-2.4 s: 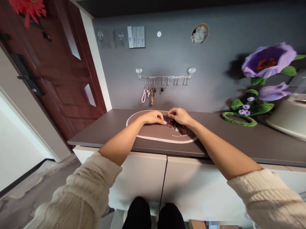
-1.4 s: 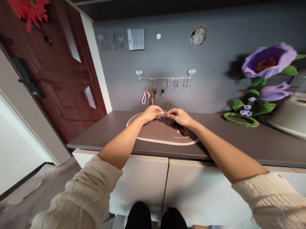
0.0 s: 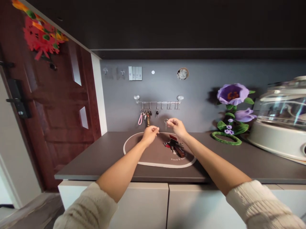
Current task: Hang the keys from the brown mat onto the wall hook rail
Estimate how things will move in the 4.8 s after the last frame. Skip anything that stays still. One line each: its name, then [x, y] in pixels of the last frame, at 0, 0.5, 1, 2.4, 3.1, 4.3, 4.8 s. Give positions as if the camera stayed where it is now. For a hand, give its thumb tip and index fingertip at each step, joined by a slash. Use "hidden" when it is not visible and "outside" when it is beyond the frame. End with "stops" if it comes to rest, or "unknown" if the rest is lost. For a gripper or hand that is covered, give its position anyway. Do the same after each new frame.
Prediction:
small silver key on ring: [166, 123] [164, 114] stops
keys with bright red tag: [168, 146] [168, 146] [168, 146] [168, 146] [167, 146] [164, 137] [164, 135]
left hand: [159, 128]/[159, 131] [160, 130]/[160, 133] [159, 130]/[159, 134] [162, 136]/[163, 135] [164, 143]/[164, 144] [161, 127]/[159, 129] [163, 128]/[162, 129]
right hand: [167, 122]/[168, 123] [165, 111]/[166, 111] [163, 111]/[164, 110] [168, 124]/[167, 125] [168, 135]/[168, 135] [165, 133]/[164, 134] [166, 130]/[164, 130]

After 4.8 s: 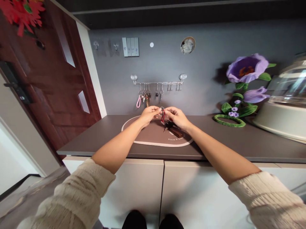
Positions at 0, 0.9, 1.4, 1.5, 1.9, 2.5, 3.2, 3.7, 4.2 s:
keys with bright red tag: [163, 116] [165, 115] [169, 103] [169, 101] [170, 96] [170, 98] stops
left hand: [163, 109]/[161, 111] [161, 108]/[161, 109] [161, 110]/[161, 113] [162, 111]/[162, 114] [163, 113]/[162, 116] [163, 113]/[163, 116] [163, 113]/[162, 116] [163, 115]/[162, 117] [164, 120]/[166, 121]
right hand: [165, 111]/[164, 111] [166, 108]/[166, 109] [170, 97]/[170, 97] [170, 95]/[170, 94] [170, 91]/[171, 90] [170, 93]/[171, 92] [169, 98]/[169, 95] [171, 100]/[171, 97] [173, 111]/[172, 109]

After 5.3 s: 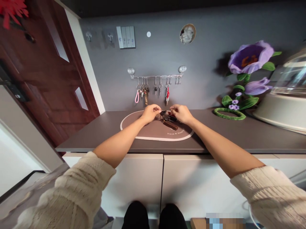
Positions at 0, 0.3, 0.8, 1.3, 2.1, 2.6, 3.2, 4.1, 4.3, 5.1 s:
key bunch with brown leather strap: [167, 122] [165, 119] [165, 117] [166, 117] [168, 117] [166, 113] [171, 94] stops
left hand: [161, 111]/[161, 111] [161, 107]/[159, 106] [162, 108]/[161, 105] [162, 105]/[160, 105] [166, 106]/[166, 106] [164, 102]/[165, 102] [162, 103]/[163, 104] stops
right hand: [172, 110]/[169, 110] [169, 109]/[167, 108] [165, 111]/[163, 111] [169, 106]/[169, 108] [169, 105]/[168, 107] [169, 103]/[167, 104] [174, 81]/[175, 84] [174, 82]/[175, 82] [174, 82]/[175, 83] [173, 85]/[173, 87]

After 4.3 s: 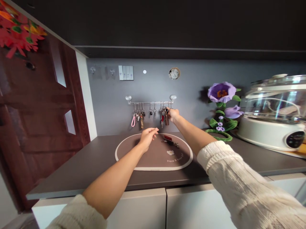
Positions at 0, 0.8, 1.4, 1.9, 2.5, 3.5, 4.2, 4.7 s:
black and silver key bunch: [174, 144] [174, 144] [174, 144] [174, 144] [165, 140] [165, 138] [164, 136] [171, 123]
left hand: [158, 129]/[158, 130] [158, 129]/[158, 130] [158, 132]/[159, 132] [159, 134]/[160, 134] [159, 137]/[160, 136] [163, 133]/[162, 134] [162, 131]/[162, 130] [162, 133]/[161, 134]
right hand: [166, 107]/[167, 108] [165, 110]/[166, 111] [170, 112]/[170, 112] [167, 134]/[167, 134] [165, 139]/[164, 141] [164, 131]/[163, 132] [165, 131]/[165, 132] [171, 118]/[172, 120]

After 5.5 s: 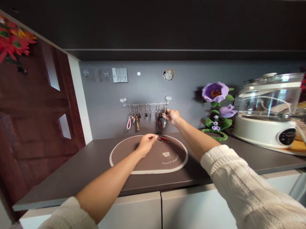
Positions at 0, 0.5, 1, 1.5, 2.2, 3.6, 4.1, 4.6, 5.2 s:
keys with red-brown leather fob: [164, 139] [164, 139] [164, 139] [164, 139] [165, 139] [157, 134] [157, 135] [156, 136] [157, 138]
left hand: [159, 136]/[159, 138] [159, 136]/[158, 138] [158, 136]/[158, 137] [156, 135]/[156, 136] [155, 137]/[155, 138] [153, 133]/[154, 134] [151, 132]/[153, 134] [150, 131]/[152, 132] [156, 132]/[154, 132]
right hand: [166, 110]/[166, 110] [166, 112]/[166, 113] [166, 114]/[167, 114] [168, 119]/[169, 118] [163, 140]/[165, 139] [161, 130]/[161, 132] [160, 133]/[160, 133] [158, 134]/[159, 135] [158, 131]/[158, 132]

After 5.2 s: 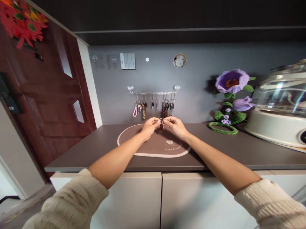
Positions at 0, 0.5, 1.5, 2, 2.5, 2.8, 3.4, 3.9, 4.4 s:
keys with red-brown leather fob: [162, 125] [164, 126] [179, 103] [178, 103] [178, 105] [175, 105] stops
left hand: [161, 121]/[160, 121] [163, 122]/[162, 123] [162, 124]/[161, 129] [162, 123]/[161, 129] [161, 124]/[162, 128] [160, 124]/[158, 120] [144, 145]/[132, 117] [140, 135]/[127, 114] [145, 110]/[133, 103]
right hand: [164, 120]/[164, 121] [165, 121]/[165, 123] [179, 99]/[179, 100] [178, 100]/[178, 100] [178, 103]/[177, 103] [176, 107]/[177, 107] [160, 143]/[172, 116] [164, 136]/[173, 113] [167, 111]/[184, 101]

